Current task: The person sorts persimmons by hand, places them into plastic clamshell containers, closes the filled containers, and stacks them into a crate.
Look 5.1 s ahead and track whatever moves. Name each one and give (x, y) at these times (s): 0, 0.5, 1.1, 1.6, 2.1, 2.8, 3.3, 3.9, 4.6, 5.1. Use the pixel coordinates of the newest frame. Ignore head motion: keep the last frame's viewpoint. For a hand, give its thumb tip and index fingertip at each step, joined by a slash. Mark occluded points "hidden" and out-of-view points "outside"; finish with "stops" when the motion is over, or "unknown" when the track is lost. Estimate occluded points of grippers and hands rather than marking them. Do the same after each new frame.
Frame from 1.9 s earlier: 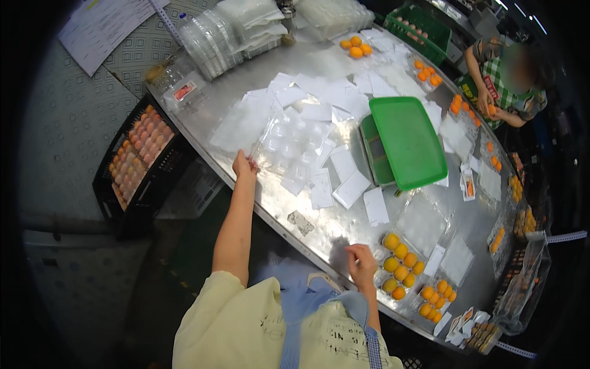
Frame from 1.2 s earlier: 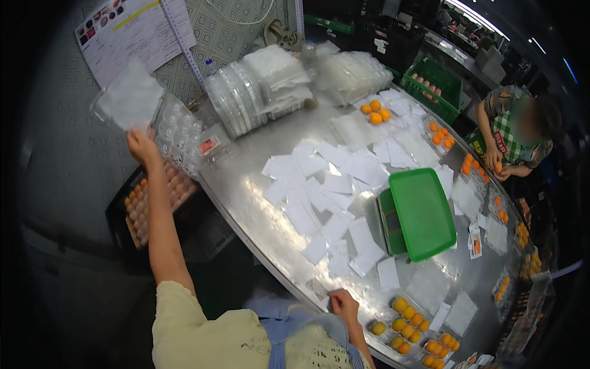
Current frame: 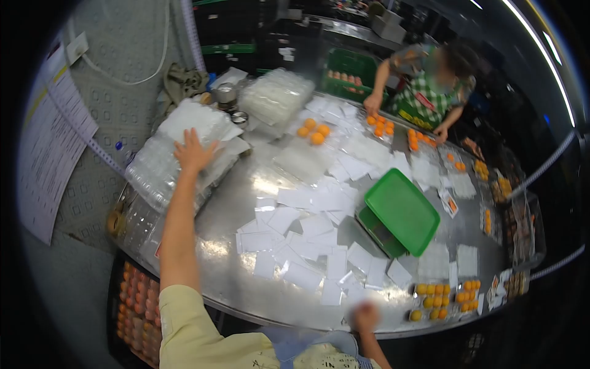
clear clamshell of persimmons: (431, 300) (431, 300) (428, 299) (439, 300) (391, 294) (295, 272) stops
clear clamshell of persimmons: hidden hidden hidden hidden hidden hidden hidden hidden (497, 335) (473, 340)
orange persimmon: (442, 312) (442, 312) (442, 312) (448, 313) (414, 299) (318, 264) (327, 266) stops
left hand: (215, 144)/(192, 129) (357, 271)/(359, 261) (420, 268)/(417, 273) (436, 274)/(432, 276) (357, 278)/(359, 276) (241, 265)/(240, 267) (385, 300)/(383, 288) (455, 308)/(450, 298) (459, 299)/(454, 290) (468, 329)/(467, 323)
right hand: (358, 306)/(363, 305) (422, 308)/(424, 305) (445, 312)/(443, 310) (452, 313)/(450, 312) (423, 295)/(420, 294) (342, 262)/(340, 258) (428, 329)/(427, 326) (447, 367)/(447, 364) (492, 350)/(493, 348) (476, 342)/(472, 344)

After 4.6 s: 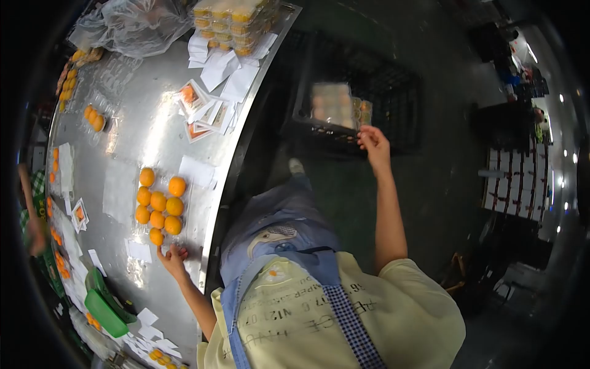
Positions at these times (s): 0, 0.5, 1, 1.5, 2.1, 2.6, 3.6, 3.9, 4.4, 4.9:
clear clamshell of persimmons: (333, 105) (330, 107) (342, 95) (354, 98) (192, 323) (165, 311) (158, 305) (157, 303) (157, 313) (157, 312)
left hand: (172, 244)/(159, 244) (212, 274)/(199, 277) (237, 277)/(229, 274) (236, 303)/(229, 299) (195, 359)/(186, 344) (179, 342)/(174, 333) (177, 325)/(173, 321) (178, 323)/(175, 322) stops
right hand: (362, 134)/(361, 128) (338, 108)/(342, 107) (348, 94)/(349, 94) (388, 119)/(367, 104) (191, 330)/(185, 317) (151, 317)/(148, 302) (176, 335)/(166, 334) (171, 336)/(164, 337) (108, 309)/(107, 308) (109, 299)/(104, 297)

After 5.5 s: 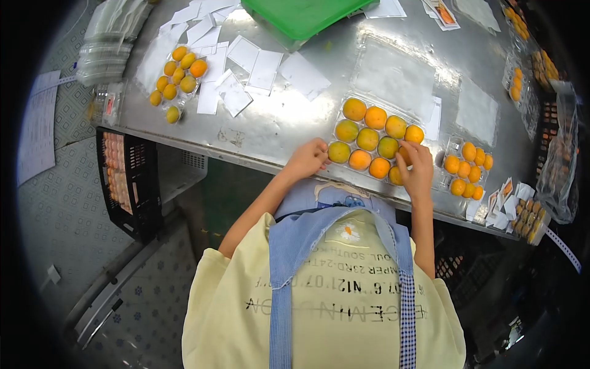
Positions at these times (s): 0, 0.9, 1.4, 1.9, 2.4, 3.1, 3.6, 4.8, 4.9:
clear clamshell of persimmons: (177, 81) (177, 81) (177, 81) (177, 81) (185, 83) (198, 94) stops
greenish-yellow persimmon: (389, 148) (371, 158) (219, 126) (152, 109) (183, 120) stops
greenish-yellow persimmon: (368, 139) (368, 139) (362, 141) (362, 140) (259, 112) (191, 105) (195, 104) hidden hidden
left hand: (325, 153)/(325, 152) (345, 152)/(345, 145) (225, 134)/(215, 114) (162, 107)/(151, 105) (159, 110)/(156, 109) (189, 134)/(187, 130) (154, 122)/(155, 130) (179, 129)/(177, 114) (174, 129)/(169, 114)
right hand: (402, 154)/(406, 142) (372, 170)/(384, 156) (359, 151)/(369, 130) (361, 147)/(369, 125) (258, 124)/(261, 97) (193, 102)/(182, 101) (195, 102)/(186, 102) (225, 68)/(231, 71) (227, 68)/(233, 72)

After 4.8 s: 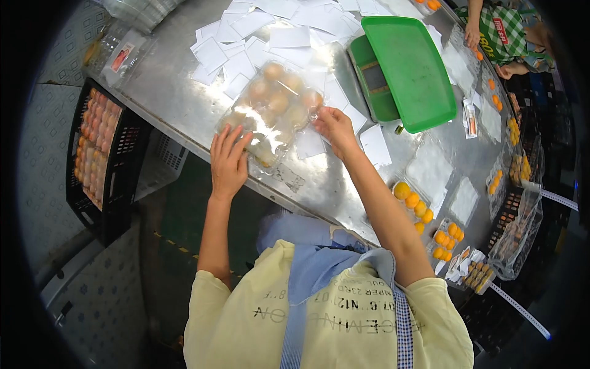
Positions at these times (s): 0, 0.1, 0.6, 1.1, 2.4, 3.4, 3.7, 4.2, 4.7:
orange persimmon: (313, 100) (313, 100) (314, 105) (331, 103) (312, 106) (324, 118) (336, 160) stops
left hand: (242, 152)/(251, 133) (238, 149)/(242, 129) (201, 112)/(202, 111) (202, 113)/(204, 111) (202, 112)/(204, 112) (206, 121)/(204, 114) (226, 134)/(226, 111) (207, 124)/(205, 116) (188, 93)/(190, 92)
right hand: (322, 109)/(319, 111) (327, 112)/(322, 114) (312, 113)/(323, 96) (338, 96)/(329, 97) (313, 112)/(317, 99) (320, 131)/(330, 113) (336, 154)/(347, 137) (343, 162)/(340, 153) (399, 212)/(409, 206)

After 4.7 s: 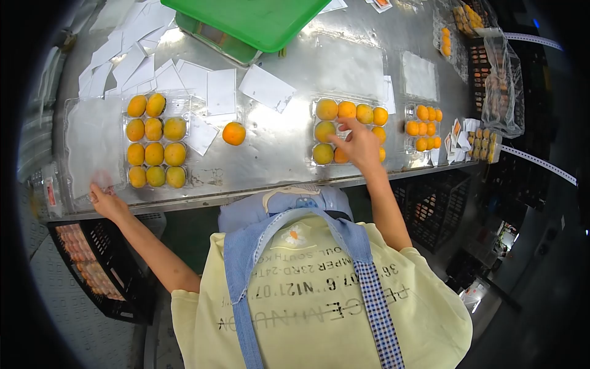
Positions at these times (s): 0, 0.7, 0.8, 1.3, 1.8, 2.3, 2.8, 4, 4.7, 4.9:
greenish-yellow persimmon: (324, 132) (228, 108) (192, 107) (172, 104) (172, 104) (172, 104) hidden hidden hidden hidden
left hand: (93, 182)/(95, 179) (97, 185)/(102, 185) (98, 186)/(104, 186) (98, 186)/(105, 189) (111, 186)/(107, 181) (160, 200)/(157, 173) (196, 173)/(200, 164) (172, 154)/(179, 151) stops
right hand: (335, 135)/(343, 122) (225, 123)/(231, 94) (189, 121)/(194, 94) (170, 116)/(169, 94) (170, 105)/(178, 82) (181, 90)/(183, 87) (197, 105)/(195, 97) (202, 113)/(202, 104) (185, 143)/(188, 146) (185, 131)/(187, 137)

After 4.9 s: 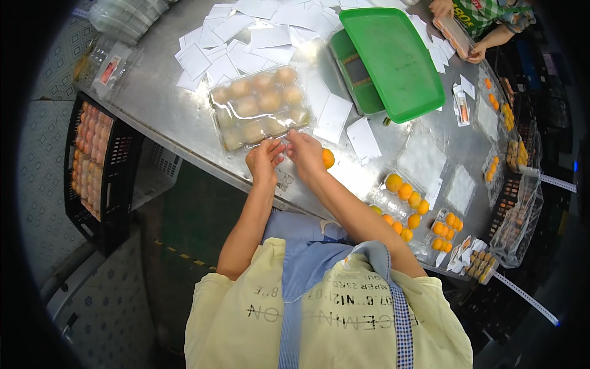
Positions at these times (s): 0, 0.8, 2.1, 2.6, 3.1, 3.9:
clear clamshell of persimmons: (260, 108) (262, 111) (317, 166) (409, 252) (420, 317) (463, 305)
left hand: (269, 138)/(274, 139) (246, 149)/(252, 149) (269, 177)/(280, 159) (385, 260)/(387, 239) (412, 324)/(416, 306) (455, 294)/(451, 289)
right hand: (293, 130)/(290, 135) (293, 136)/(294, 140) (365, 219)/(365, 210) (408, 292)/(415, 271) (414, 328)/(415, 317) (455, 314)/(455, 308)

